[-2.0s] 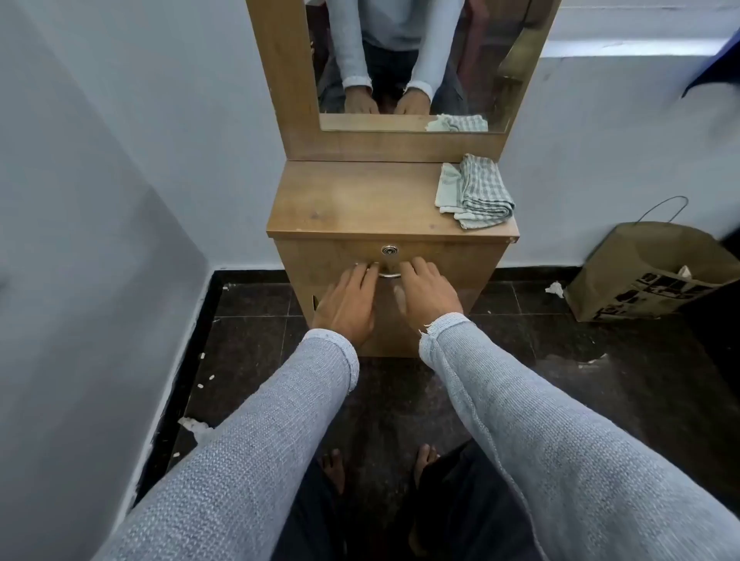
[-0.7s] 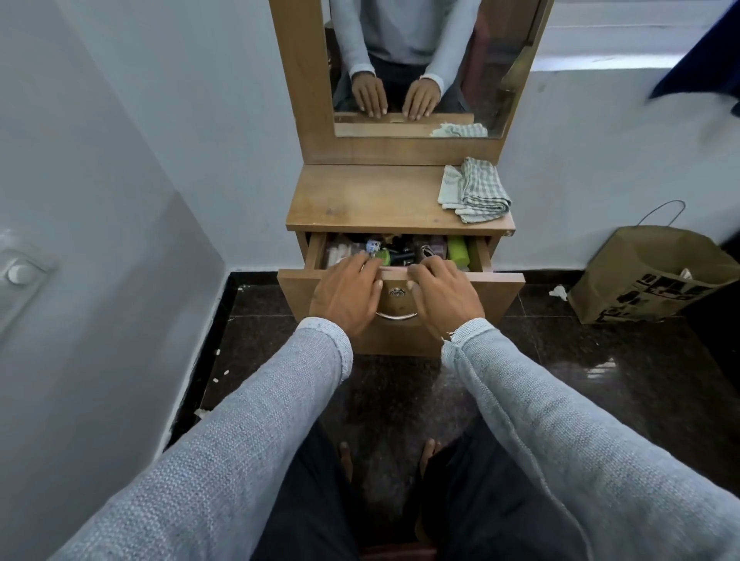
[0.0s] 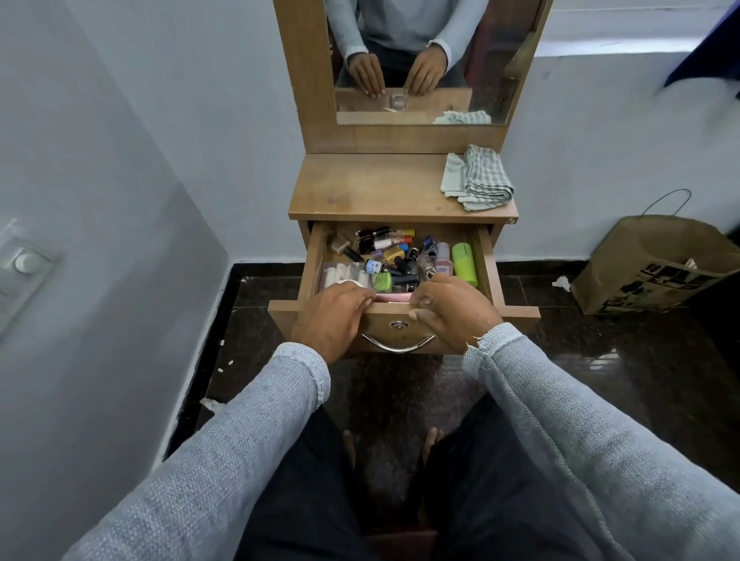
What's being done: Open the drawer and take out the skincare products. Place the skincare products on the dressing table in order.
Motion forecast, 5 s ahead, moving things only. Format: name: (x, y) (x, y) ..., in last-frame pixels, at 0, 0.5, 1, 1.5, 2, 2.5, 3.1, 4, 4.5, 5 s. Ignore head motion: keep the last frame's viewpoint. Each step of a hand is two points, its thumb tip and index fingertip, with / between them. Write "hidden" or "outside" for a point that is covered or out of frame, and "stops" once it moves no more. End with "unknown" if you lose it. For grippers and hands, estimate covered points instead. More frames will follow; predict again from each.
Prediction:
wooden drawer with metal handle: (400, 294) (400, 306) (401, 315) stops
pink Vaseline lotion tube: (395, 297) (395, 297) (395, 297) (405, 319) (374, 188) (334, 117) (319, 103) (320, 110) stops
left hand: (367, 297)/(375, 292) (363, 301)/(370, 296) (368, 300)/(374, 295) (362, 272)/(371, 267) (318, 223)/(330, 191) (351, 153)/(331, 130) (329, 134)/(312, 114) (363, 246)/(358, 219) (401, 295)/(403, 272) (408, 289)/(409, 265)
right hand: (410, 311)/(411, 304) (409, 330)/(410, 328) (432, 332)/(419, 316) (419, 328)/(419, 319) (398, 209)/(395, 207) (357, 140)/(355, 126) (375, 175)/(380, 158) (416, 260)/(414, 256) (458, 307)/(446, 276) (455, 296)/(440, 259)

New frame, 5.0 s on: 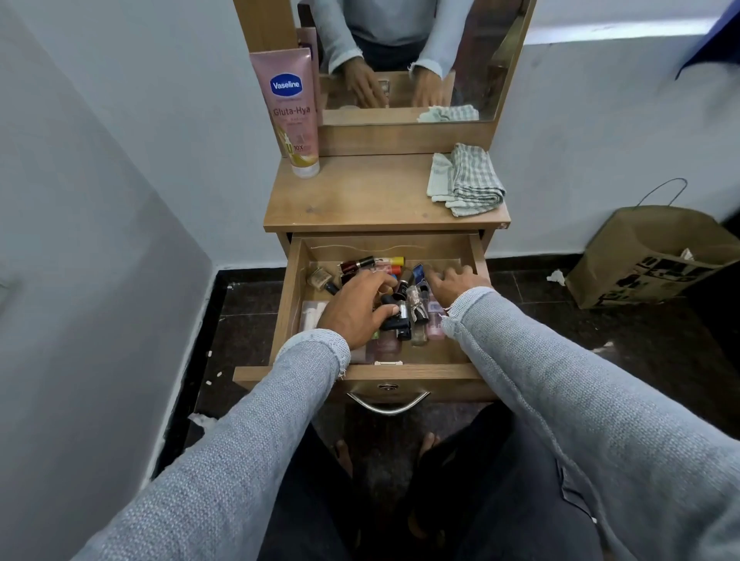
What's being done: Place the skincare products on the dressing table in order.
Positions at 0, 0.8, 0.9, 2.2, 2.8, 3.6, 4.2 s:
lime green roll-on bottle: (458, 294) (414, 248) (414, 236) (411, 137) stops
pink bottle with white cap: (435, 315) (435, 315) (435, 315) (435, 315) (449, 314) (398, 155) (388, 128)
left hand: (395, 304)/(396, 278) (393, 250)/(404, 233) (388, 252)/(403, 225) (407, 171)/(396, 150) (390, 215)/(378, 188) (404, 178)/(395, 163) (391, 144)/(381, 127)
right hand: (446, 307)/(430, 267) (402, 266)/(419, 208) (406, 240)/(421, 210) (452, 289)/(433, 275) (458, 299)/(441, 286) (432, 185)/(432, 137) (428, 252)/(428, 245)

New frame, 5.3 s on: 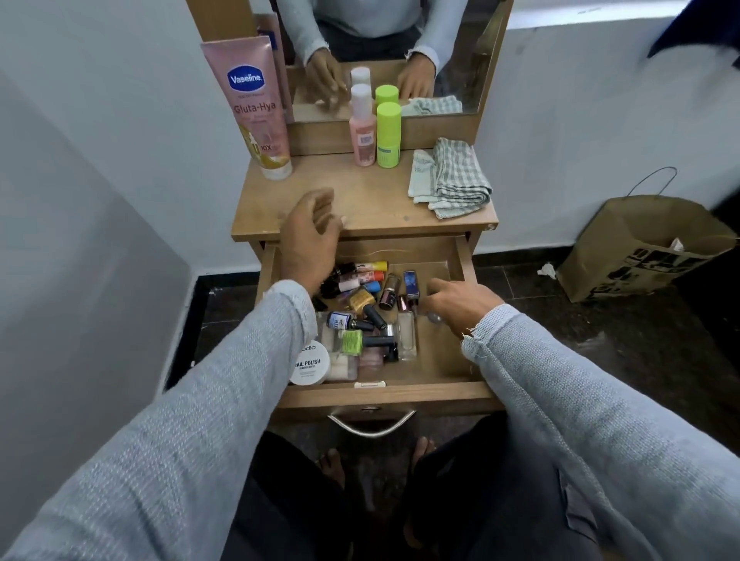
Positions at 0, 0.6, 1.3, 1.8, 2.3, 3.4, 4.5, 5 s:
slim clear perfume bottle with pink cap: (406, 330) (406, 330) (406, 330) (408, 333) (394, 253) (345, 136) (346, 129) (346, 129)
rose-gold lipstick with black base: (434, 315) (437, 341) hidden hidden (445, 332) stops
left hand: (344, 219)/(331, 192) (363, 283)/(366, 266) (366, 305)/(375, 282) (378, 295)/(381, 274) (401, 272)/(390, 258) (344, 157)/(340, 135) (350, 328)/(355, 308) (346, 327)/(354, 310)
right hand: (438, 318)/(422, 307) (442, 340)/(427, 318) unknown

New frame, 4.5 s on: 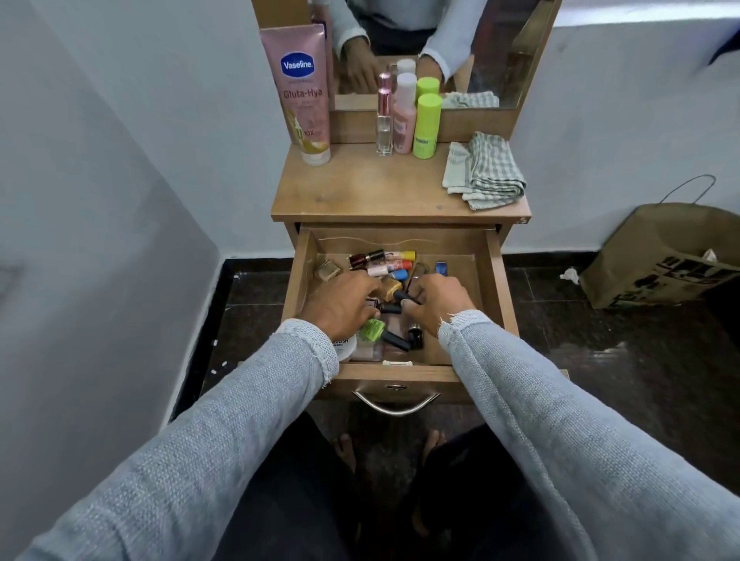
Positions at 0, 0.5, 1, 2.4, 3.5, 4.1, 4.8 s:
gold nail polish with black cap: (394, 291) (397, 290) (378, 288) (354, 159) (380, 140) (379, 139) (373, 135)
dark nail polish with pale blue label: (380, 307) (380, 307) (380, 307) (358, 312) (407, 157) (399, 160) (388, 160)
left hand: (379, 310)/(385, 292) (375, 309)/(383, 294) (357, 312)/(366, 300) (368, 171)/(359, 152) (386, 155)/(384, 139) (374, 157)/(377, 143) (369, 160)/(370, 144)
right hand: (405, 301)/(413, 304) (410, 288)/(413, 289) (384, 293)/(388, 292) (376, 316)/(371, 301) (419, 137)/(411, 135) (405, 144)/(396, 138) (382, 173)/(393, 138)

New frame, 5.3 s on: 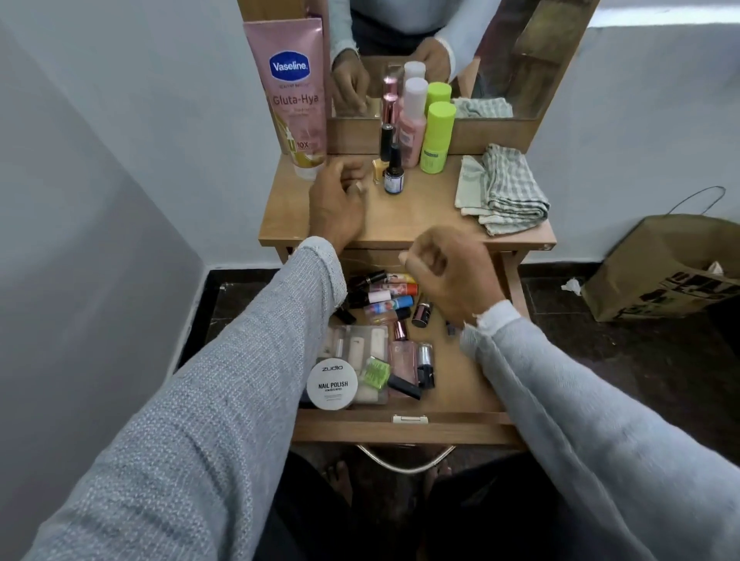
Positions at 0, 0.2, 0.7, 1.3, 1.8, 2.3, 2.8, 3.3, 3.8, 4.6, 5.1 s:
green nail polish with black cap: (383, 376) (383, 376) (402, 355) (389, 194) (374, 176) stops
flat pink perfume bottle: (402, 355) (402, 355) (402, 355) (402, 355) (402, 355) (402, 355) (402, 360) (420, 271) (431, 193) (462, 149) (461, 142)
left hand: (353, 184)/(360, 166) (351, 208)/(356, 184) (368, 257)/(382, 242) (402, 215)/(389, 185) (386, 187)/(365, 164) (384, 212)/(344, 178) (375, 250)/(343, 213) (426, 283)/(421, 281) (431, 205)/(433, 197) (417, 225)/(418, 197) (413, 227)/(417, 198)
right hand: (402, 257)/(412, 256) (388, 392)/(390, 353) (397, 349)/(399, 334) (387, 186)/(392, 171) (424, 221)/(433, 225) (405, 399)/(377, 313) (394, 393)/(375, 312) (414, 315)/(418, 208) (432, 222)/(439, 198) (451, 167)/(474, 164) (449, 163)/(471, 161)

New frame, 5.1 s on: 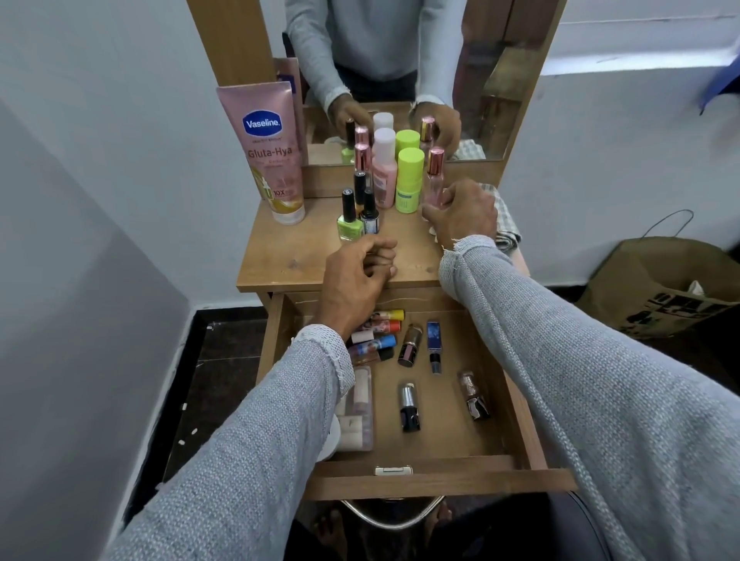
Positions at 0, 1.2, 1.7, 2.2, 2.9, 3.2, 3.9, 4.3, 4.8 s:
rose-gold lipstick with black base: (474, 396) (474, 396) (472, 413) (459, 329) (460, 246) (436, 225) (421, 214) (420, 210) (421, 206)
silver lipstick with black base: (409, 407) (409, 407) (412, 415) (418, 397) (397, 249) (398, 229) (400, 219) (400, 211) (392, 216)
left hand: (390, 268)/(392, 240) (396, 352)/(420, 320) (415, 420)/(426, 398) (423, 404)/(422, 384) (406, 254)/(395, 238) (408, 228)/(399, 211) (394, 233)/(388, 224) (399, 231)/(395, 225) (403, 229)/(399, 224)
right hand: (423, 204)/(444, 201) (455, 397)/(444, 356) (464, 411)/(444, 385) (459, 315)/(439, 319) (438, 259)/(446, 248) (421, 237)/(426, 223) (416, 235)/(429, 216) (417, 233)/(422, 229) (417, 230)/(419, 229)

